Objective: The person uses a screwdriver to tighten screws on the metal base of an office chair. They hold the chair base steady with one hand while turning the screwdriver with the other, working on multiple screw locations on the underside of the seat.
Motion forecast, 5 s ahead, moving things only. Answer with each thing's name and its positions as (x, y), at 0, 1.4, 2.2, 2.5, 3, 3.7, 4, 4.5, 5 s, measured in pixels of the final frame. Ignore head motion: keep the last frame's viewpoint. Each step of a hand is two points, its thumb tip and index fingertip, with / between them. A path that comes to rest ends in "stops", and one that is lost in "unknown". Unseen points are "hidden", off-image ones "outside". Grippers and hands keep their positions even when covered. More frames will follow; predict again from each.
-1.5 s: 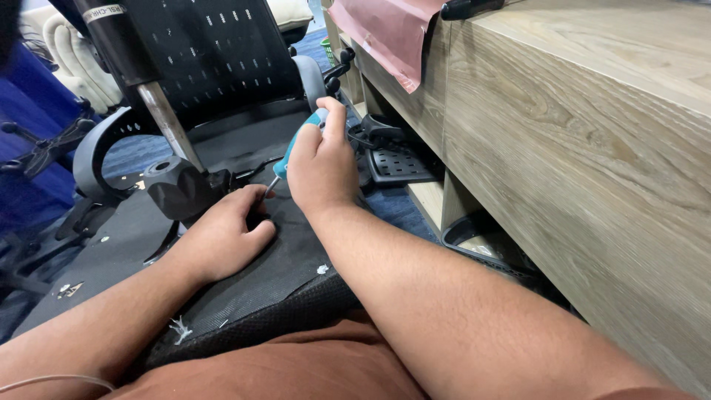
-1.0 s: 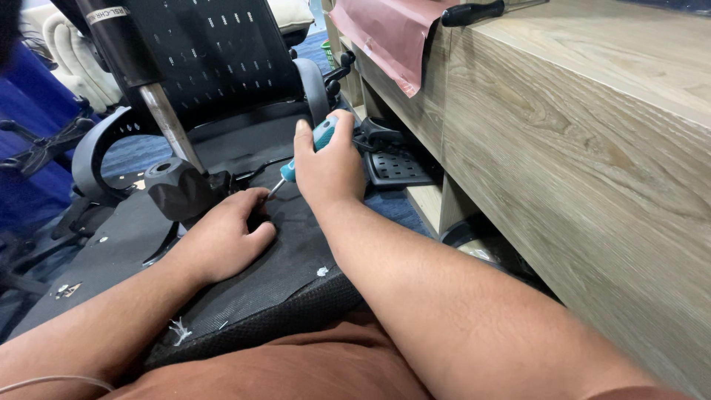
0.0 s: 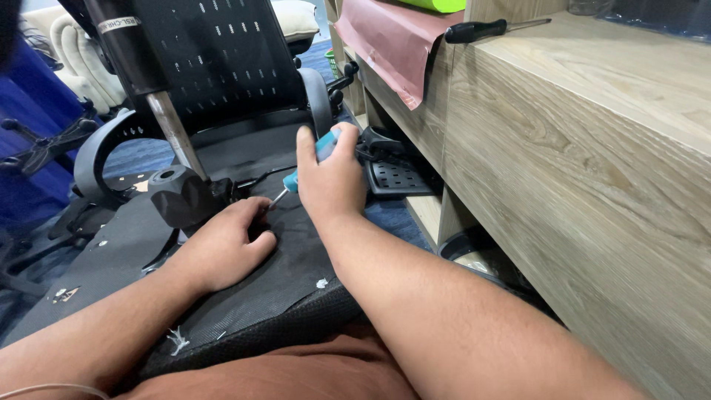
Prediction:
right hand: (305, 138)/(335, 131) (298, 147)/(327, 129) (303, 134)/(327, 118) (315, 141)/(326, 112) (305, 140)/(323, 121) (315, 139)/(337, 119) (295, 147)/(331, 123) (307, 140)/(327, 112) (303, 138)/(324, 116)

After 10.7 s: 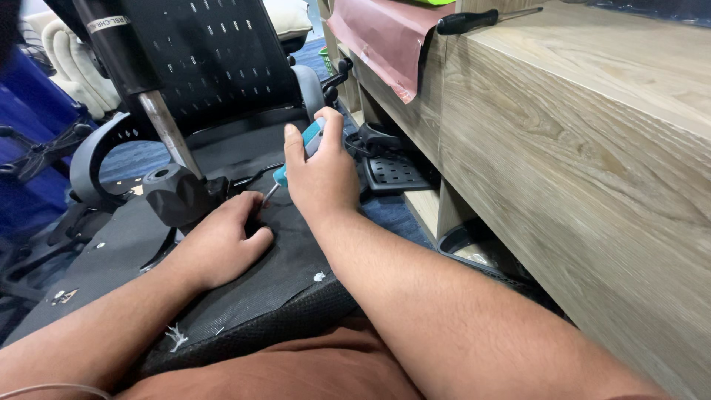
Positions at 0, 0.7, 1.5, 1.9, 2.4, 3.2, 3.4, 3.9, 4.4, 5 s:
right hand: (292, 137)/(317, 120) (302, 134)/(324, 114) (301, 133)/(316, 112) (298, 130)/(315, 106) (301, 138)/(318, 107) (302, 133)/(313, 106) (295, 130)/(317, 116) (295, 133)/(321, 124) (294, 134)/(313, 117) (297, 137)/(310, 106)

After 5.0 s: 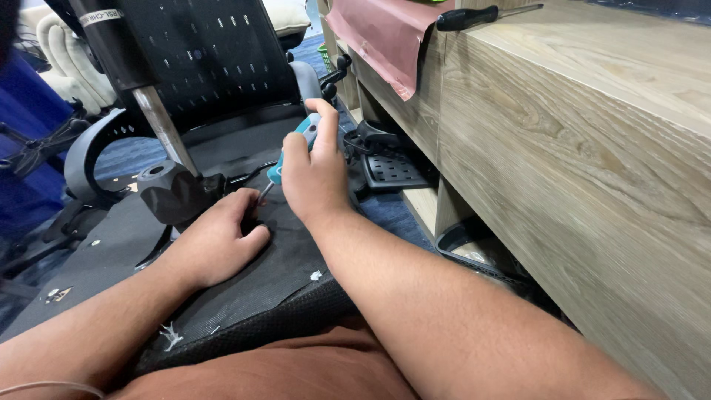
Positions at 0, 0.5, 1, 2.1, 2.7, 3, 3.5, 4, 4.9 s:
right hand: (294, 133)/(307, 102) (301, 127)/(315, 115) (296, 134)/(313, 123) (303, 149)/(298, 151) (290, 146)/(296, 136) (292, 152)/(303, 141) (284, 155)/(286, 131) (270, 155)/(278, 126) (271, 149)/(286, 138)

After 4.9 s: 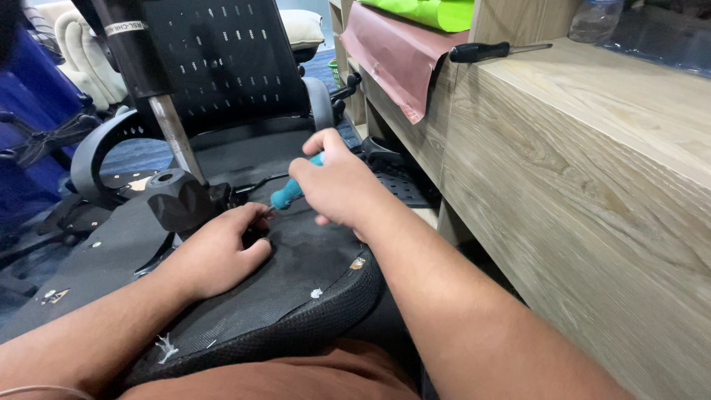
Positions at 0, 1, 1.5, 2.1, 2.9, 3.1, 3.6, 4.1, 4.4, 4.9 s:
teal-handled screwdriver: (292, 189) (284, 187) (280, 184) (284, 190) (283, 187) (282, 186) (284, 186) (286, 186) (282, 182) (282, 179)
right hand: (289, 162)/(303, 152) (283, 153)/(302, 161) (282, 168)/(291, 139) (285, 151)/(308, 154) (286, 152)/(310, 151) (288, 168)/(304, 148) (288, 168)/(290, 146) (287, 156)/(303, 159) (285, 165)/(292, 140) (282, 151)/(288, 137)

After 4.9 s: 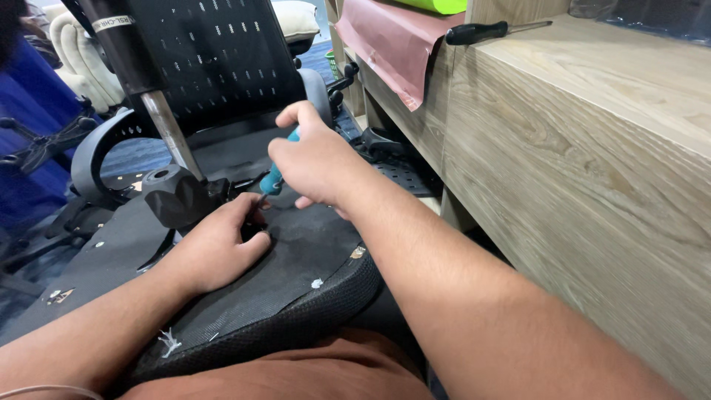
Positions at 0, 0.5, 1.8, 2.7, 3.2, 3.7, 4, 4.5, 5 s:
teal-handled screwdriver: (277, 172) (278, 174) (279, 175) (275, 166) (284, 165) (281, 157) stops
right hand: (276, 143)/(282, 129) (277, 141)/(292, 126) (277, 144)/(290, 134) (269, 115)/(294, 129) (281, 128)/(300, 132) (280, 134)/(292, 116) (273, 117)/(297, 133) (278, 121)/(300, 126) (276, 133)/(286, 114)

